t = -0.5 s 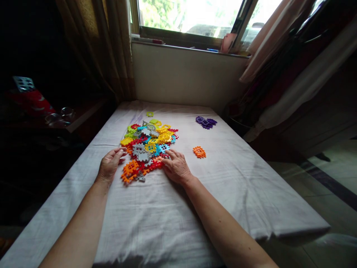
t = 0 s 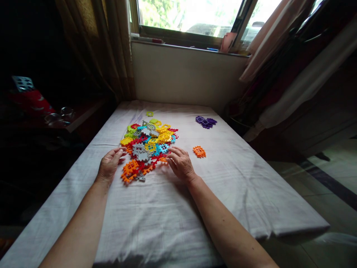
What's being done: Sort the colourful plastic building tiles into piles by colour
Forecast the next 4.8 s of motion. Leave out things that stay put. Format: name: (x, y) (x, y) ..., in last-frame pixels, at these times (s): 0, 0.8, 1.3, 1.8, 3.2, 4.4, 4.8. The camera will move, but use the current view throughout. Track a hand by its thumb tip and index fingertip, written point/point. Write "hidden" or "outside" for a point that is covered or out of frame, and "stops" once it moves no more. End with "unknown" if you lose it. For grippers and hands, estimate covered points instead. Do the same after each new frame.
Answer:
orange square tile: (163, 159) (200, 150) (199, 151) (199, 151) hidden hidden hidden
orange square tile: (132, 167) (132, 167) (132, 167) (128, 170) (201, 147) (200, 149) hidden
orange open frame tile: (128, 177) (128, 177) (128, 177) (128, 177) (128, 177) (141, 156) (206, 146)
left hand: (125, 151)/(125, 149) (124, 150)/(125, 149) (124, 150)/(125, 149) (117, 147)/(120, 149) (122, 149)/(122, 150) (124, 149)/(125, 148) (151, 165)/(152, 158)
right hand: (166, 158)/(166, 159) (208, 148)/(206, 149) (169, 155)/(167, 154) (128, 177)/(126, 167) (208, 144)/(207, 143) (148, 154)/(147, 154) (211, 146)/(210, 146)

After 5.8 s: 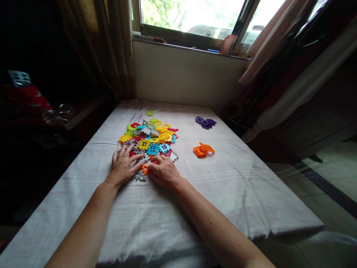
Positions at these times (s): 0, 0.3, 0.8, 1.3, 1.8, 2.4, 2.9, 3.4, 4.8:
orange lattice tile: (145, 169) (153, 159) (206, 149) hidden hidden hidden hidden hidden hidden
orange open frame tile: hidden hidden hidden hidden (157, 155) (154, 158) (163, 154) (207, 148) hidden
orange plastic tile: hidden hidden hidden hidden hidden hidden (154, 160) (154, 160) (202, 148)
left hand: (142, 163)/(142, 157) (140, 162)/(141, 156) (138, 161)/(138, 157) (140, 160)/(142, 154) (137, 160)/(139, 153) (139, 158)/(140, 150) (149, 163)/(152, 156) (149, 163)/(153, 160) (145, 162)/(145, 151)
right hand: (148, 172)/(147, 169) (156, 163)/(156, 162) (210, 146)/(208, 144) (149, 165)/(147, 157) (163, 158)/(161, 154) (155, 157)/(155, 157) (169, 146)/(166, 150) (216, 144)/(213, 144) (210, 147)/(210, 145)

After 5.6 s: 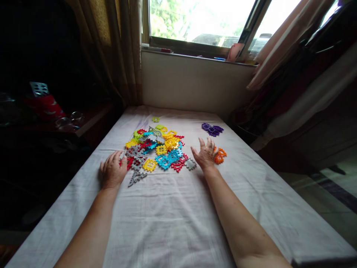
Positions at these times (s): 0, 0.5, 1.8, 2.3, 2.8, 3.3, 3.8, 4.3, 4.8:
left hand: (124, 158)/(123, 152) (129, 159)/(130, 160) (132, 159)/(131, 154) (144, 167)/(143, 157) (147, 167)/(146, 157) (137, 162)/(140, 157) (129, 157)/(130, 154) stops
right hand: (192, 147)/(198, 139) (139, 148)/(142, 141) (160, 155)/(160, 153) (159, 158)/(161, 149) (163, 151)/(160, 150) (181, 149)/(177, 149) (149, 145)/(150, 139) (177, 144)/(179, 138) (185, 146)/(184, 142)

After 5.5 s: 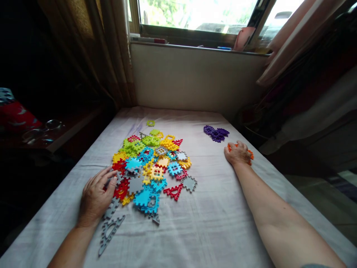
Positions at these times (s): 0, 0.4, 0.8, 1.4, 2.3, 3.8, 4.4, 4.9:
solid blue square tile: (143, 198) (143, 198) (143, 198) (143, 198) (169, 190) (216, 183) hidden hidden
blue arch frame tile: (152, 203) (152, 203) (152, 203) (152, 203) (152, 203) (165, 189) (217, 177) (218, 181)
left hand: (114, 178)/(117, 173) (116, 178)/(117, 173) (116, 178)/(117, 173) (122, 162)/(125, 156) (140, 199)/(136, 178) (137, 203)/(142, 188) (140, 207)/(144, 194) (136, 202)/(137, 197)
right hand: (226, 147)/(227, 145) (220, 146)/(222, 139) (190, 150)/(187, 147) (188, 167)/(185, 161) (170, 195)/(172, 180) (166, 196)/(170, 186) (214, 176)/(217, 172) (158, 197)/(153, 193)

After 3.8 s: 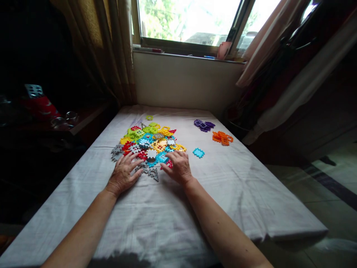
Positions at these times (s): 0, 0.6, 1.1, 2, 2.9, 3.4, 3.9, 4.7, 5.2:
blue arch frame tile: (162, 158) (201, 152) (201, 152) (201, 152) hidden hidden hidden hidden hidden
blue plastic tile: (152, 163) (152, 163) (152, 163) (153, 161) (203, 152) (203, 152) hidden hidden hidden
blue window tile: hidden (164, 157) (164, 157) (164, 157) (164, 157) (163, 157) (187, 144) (207, 152) (207, 152)
left hand: (141, 169)/(144, 161) (144, 172)/(146, 165) (141, 168)/(141, 167) (140, 164)/(137, 155) (137, 164)/(135, 155) (138, 165)/(138, 158) (141, 165)/(142, 160) (154, 170)/(155, 165) (144, 162)/(146, 159)
right hand: (163, 164)/(166, 158) (200, 153)/(202, 150) (157, 165)/(153, 164) (154, 166)/(152, 166) (205, 151)/(204, 148) (162, 162)/(165, 159) (185, 149)/(190, 144) (169, 153)/(169, 149) (170, 149)/(169, 150)

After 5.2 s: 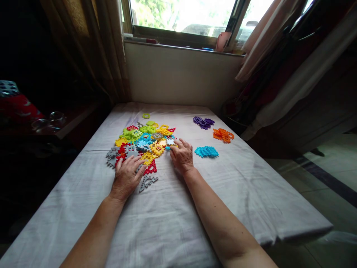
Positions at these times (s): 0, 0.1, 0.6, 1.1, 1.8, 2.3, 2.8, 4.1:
blue window tile: (169, 148) (171, 146) (207, 146) (205, 149) (204, 149) hidden hidden hidden
solid blue square tile: hidden hidden hidden hidden (145, 146) (142, 143) (171, 152) (203, 149)
left hand: (144, 166)/(145, 162) (143, 166)/(145, 162) (142, 166)/(144, 162) (152, 156)/(150, 148) (143, 151)/(143, 144) (144, 148)/(144, 137) (171, 159)/(172, 140) (141, 157)/(138, 149)
right hand: (171, 150)/(169, 151) (173, 148)/(171, 147) (213, 144)/(212, 144) (213, 145)/(211, 145) (206, 144)/(203, 143) (205, 143)/(202, 142) (175, 150)/(174, 146) (211, 146)/(210, 143)

